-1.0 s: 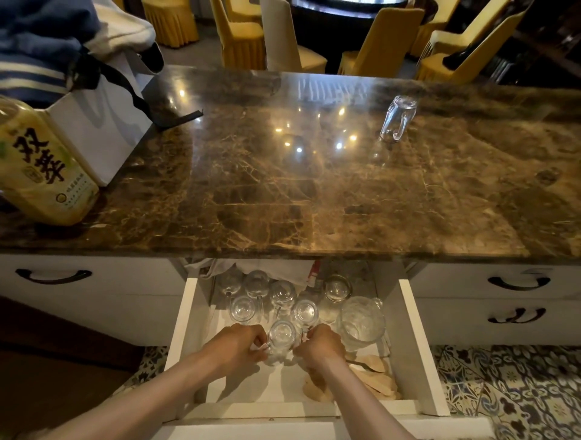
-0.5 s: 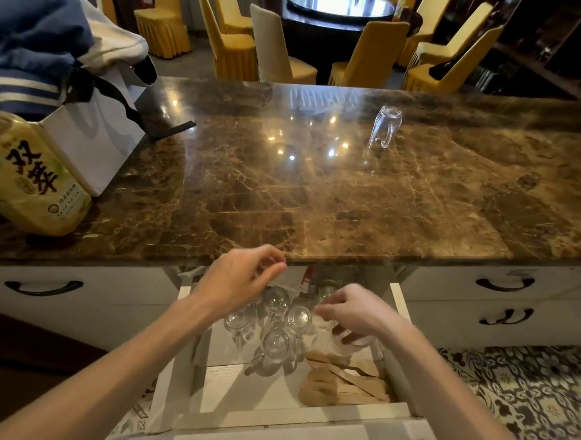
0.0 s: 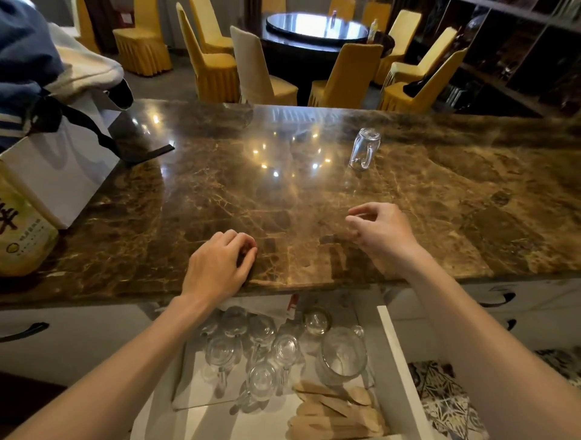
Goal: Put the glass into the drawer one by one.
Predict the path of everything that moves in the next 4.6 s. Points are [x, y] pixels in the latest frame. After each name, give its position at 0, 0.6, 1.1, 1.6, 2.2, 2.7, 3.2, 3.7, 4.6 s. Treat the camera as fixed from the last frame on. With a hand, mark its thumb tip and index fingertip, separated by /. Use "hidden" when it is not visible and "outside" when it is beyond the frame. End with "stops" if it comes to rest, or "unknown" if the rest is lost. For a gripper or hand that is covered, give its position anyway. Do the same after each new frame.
small clear glass with handle: [364, 149] [366, 142] [371, 137] [360, 136] [330, 168] [272, 287] [197, 379] [191, 368] [182, 362]
left hand: [255, 250]/[253, 245] [257, 247]/[256, 248] [260, 235]/[259, 237] [259, 233]/[258, 234] [265, 224]/[261, 222] [266, 230]/[263, 226] [263, 239]/[261, 237] [259, 238]/[257, 237] [244, 230]/[241, 228]
right hand: [346, 212]/[346, 210] [368, 151]/[374, 152] [367, 143]/[372, 146] [359, 145]/[362, 145] [338, 188]/[337, 180] [293, 319]/[288, 307] [213, 420]/[210, 411] [204, 402]/[197, 397] [187, 392]/[195, 379]

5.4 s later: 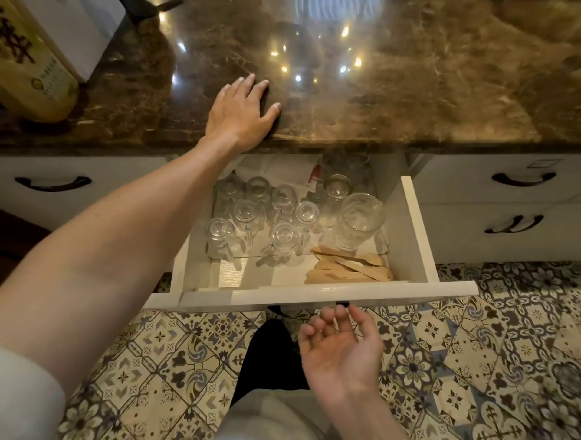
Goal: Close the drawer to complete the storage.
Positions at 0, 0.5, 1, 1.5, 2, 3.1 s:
white drawer with black handle: [300, 247] [300, 247] [307, 253] [309, 243] [313, 220] [314, 187]
left hand: [278, 103]/[264, 77] [285, 113]/[271, 87] [284, 111]/[270, 84] [286, 110]/[271, 83] [287, 113]/[272, 86] [291, 109]/[275, 80]
right hand: [344, 301]/[337, 312] [333, 320]/[325, 319] [326, 318]/[320, 304] [331, 305]/[317, 284] [331, 271]/[314, 264] [325, 201]/[316, 203]

